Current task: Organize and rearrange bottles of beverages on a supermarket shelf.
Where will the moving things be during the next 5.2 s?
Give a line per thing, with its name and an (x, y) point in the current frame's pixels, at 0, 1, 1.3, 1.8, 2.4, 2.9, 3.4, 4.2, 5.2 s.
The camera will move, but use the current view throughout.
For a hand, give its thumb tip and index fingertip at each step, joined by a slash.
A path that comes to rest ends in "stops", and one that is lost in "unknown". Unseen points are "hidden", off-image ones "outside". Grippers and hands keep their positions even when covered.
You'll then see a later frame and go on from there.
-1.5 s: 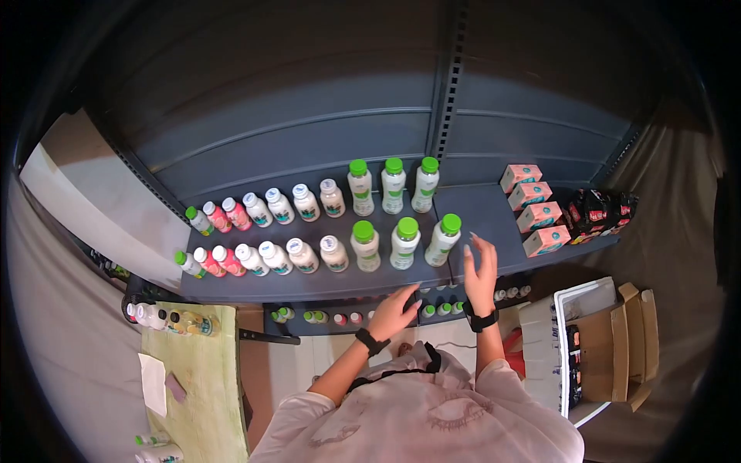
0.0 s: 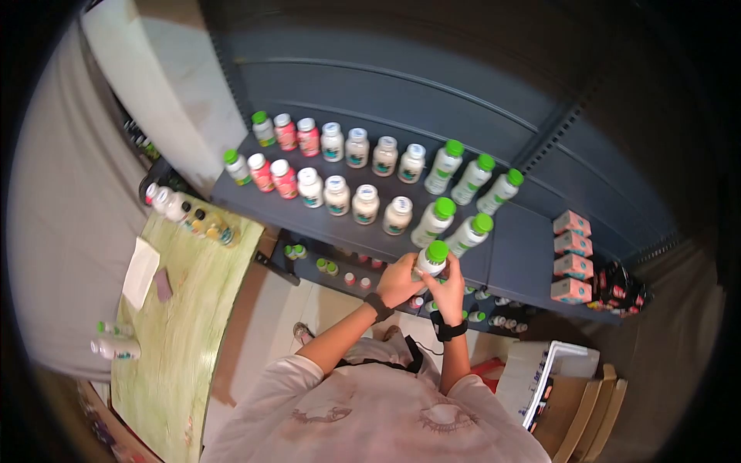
white bottle with green cap: (431, 260) (207, 276) (194, 277) (174, 252) (166, 229) stops
left hand: (424, 279)/(420, 256) (212, 285)/(201, 277) (204, 285)/(192, 278) (186, 258)/(174, 255) (177, 237)/(167, 236) (182, 234)/(170, 232) (177, 240)/(161, 236) (333, 216)/(334, 204) (475, 250)/(468, 218)
right hand: (422, 273)/(442, 251) (205, 292)/(205, 263) (195, 292)/(191, 265) (181, 263)/(174, 238) (181, 247)/(173, 221) (189, 252)/(180, 227) (195, 250)/(189, 222) (394, 236)/(400, 215) (480, 246)/(486, 226)

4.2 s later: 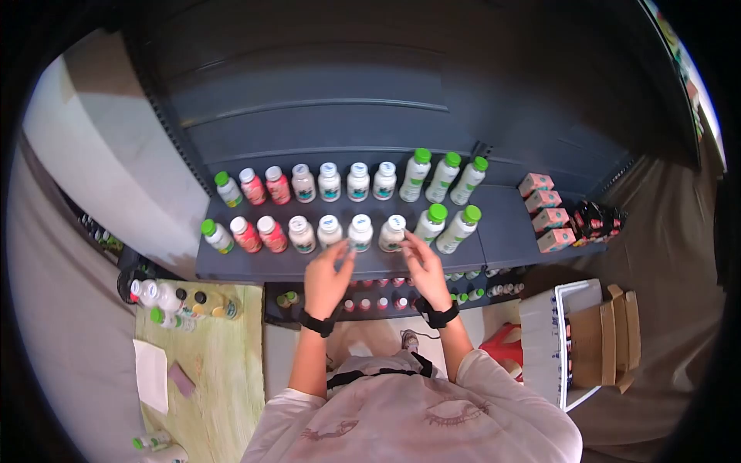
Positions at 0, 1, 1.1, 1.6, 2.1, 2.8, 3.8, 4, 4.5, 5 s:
white bottle with green cap: (459, 229) (459, 227) (458, 227) (462, 238) (441, 267) (278, 315) (200, 342) (196, 336) (197, 324) (190, 320)
left hand: (351, 255)/(345, 243) (472, 238)/(457, 213) (471, 238)/(458, 213) (471, 248)/(458, 229) (448, 281)/(435, 258) (283, 328)/(264, 313) (209, 346)/(193, 340) (207, 341)/(190, 333) (204, 332)/(186, 325) (199, 326)/(181, 321)
right hand: (408, 253)/(406, 233) (474, 233)/(473, 214) (475, 236)/(472, 215) (479, 246)/(475, 223) (459, 270)/(452, 251) (290, 319)/(272, 301) (208, 348)/(193, 327) (207, 343)/(188, 321) (217, 340)/(196, 318) (226, 343)/(214, 327)

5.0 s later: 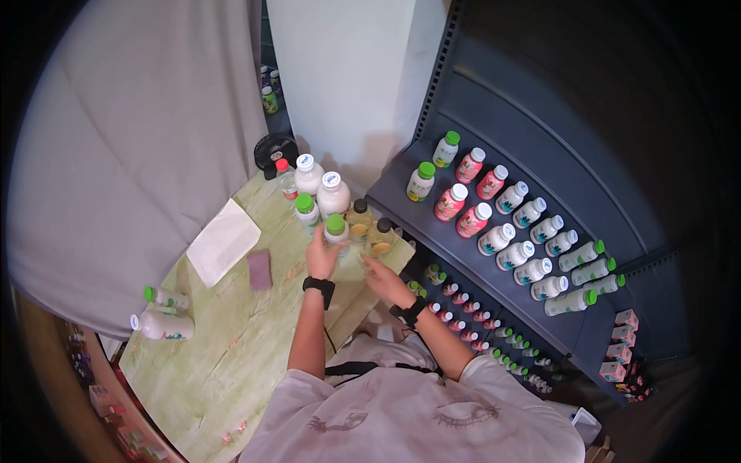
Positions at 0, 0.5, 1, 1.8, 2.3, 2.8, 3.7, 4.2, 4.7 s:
white bottle with green cap: (571, 302) (571, 302) (571, 302) (573, 301) (566, 297) (559, 309) (440, 285) (361, 270) (355, 260)
left hand: (342, 244)/(326, 225) (340, 241)/(316, 218) (445, 230)/(439, 207) (588, 311)/(598, 292) (582, 312)/(587, 288) (570, 323)/(578, 300) (453, 302)/(444, 273) (376, 286)/(356, 261) (363, 273)/(346, 248)
right hand: (369, 281)/(363, 256) (403, 285)/(399, 262) (494, 288)/(494, 266) (600, 318)/(603, 305) (590, 310)/(593, 294) (586, 322)/(588, 306) (463, 299)/(455, 276) (383, 294)/(376, 265) (371, 285)/(367, 256)

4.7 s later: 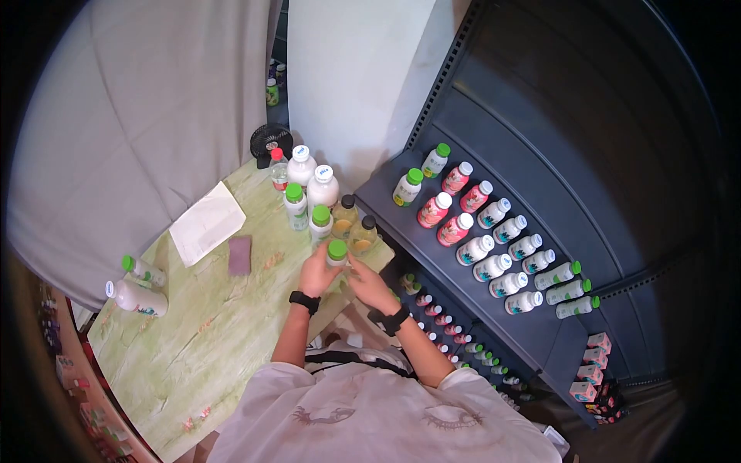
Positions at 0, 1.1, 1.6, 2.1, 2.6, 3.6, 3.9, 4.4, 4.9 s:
white bottle with green cap: (336, 255) (336, 243) (338, 238) (338, 237) (339, 240) (345, 244) stops
left hand: (343, 266)/(330, 240) (338, 258)/(330, 228) (340, 253)/(331, 225) (340, 253)/(330, 225) (340, 254)/(327, 227) (468, 253)/(473, 238) (516, 281)/(521, 270) (578, 318)/(584, 311) (585, 314)/(591, 302)
right hand: (350, 279)/(348, 251) (343, 275)/(345, 244) (345, 270)/(349, 238) (348, 270)/(349, 240) (354, 273)/(357, 247) (529, 306)/(528, 294) (552, 312)/(552, 302) (581, 320)/(586, 313) (586, 313)/(596, 305)

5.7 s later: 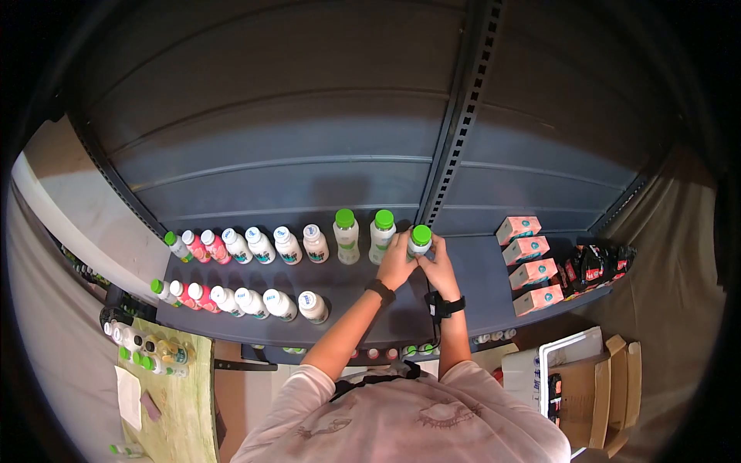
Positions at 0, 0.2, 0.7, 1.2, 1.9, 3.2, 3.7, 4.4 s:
white bottle with green cap: (419, 243) (417, 252) (395, 275) (351, 315) (260, 360) (160, 382) (157, 377) (153, 379)
left hand: (418, 255)/(411, 227) (416, 260)/(408, 239) (389, 284)/(383, 259) (346, 331)/(334, 305) (251, 376)/(240, 355) (161, 388)/(148, 377) (158, 383)/(144, 373) (156, 378)/(135, 373)
right hand: (417, 255)/(427, 233) (412, 261)/(423, 239) (387, 285)/(394, 261) (337, 332)/(340, 306) (242, 374)/(243, 353) (163, 396)/(154, 376) (169, 397)/(159, 378) (187, 383)/(180, 364)

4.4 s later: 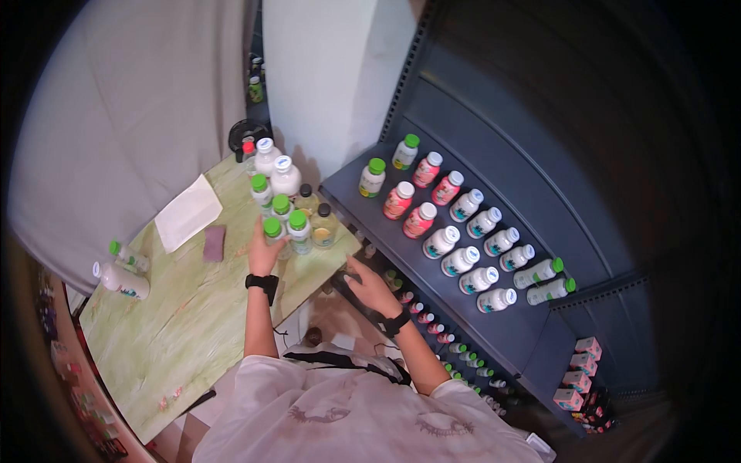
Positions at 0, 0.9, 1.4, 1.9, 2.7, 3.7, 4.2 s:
white bottle with green cap: (551, 291) (551, 291) (551, 291) (553, 287) (551, 294) (520, 334) (461, 318)
left hand: (284, 238)/(259, 213) (471, 272)/(476, 256) (550, 313)/(556, 300) (560, 301)/(569, 278) (559, 301)/(560, 289) (526, 346)/(530, 327) (468, 331)/(465, 312)
right hand: (347, 279)/(349, 254) (518, 306)/(520, 291) (553, 316)/(558, 306) (563, 297)/(574, 287) (561, 299)/(569, 295) (526, 339)/(535, 336) (466, 326)/(477, 317)

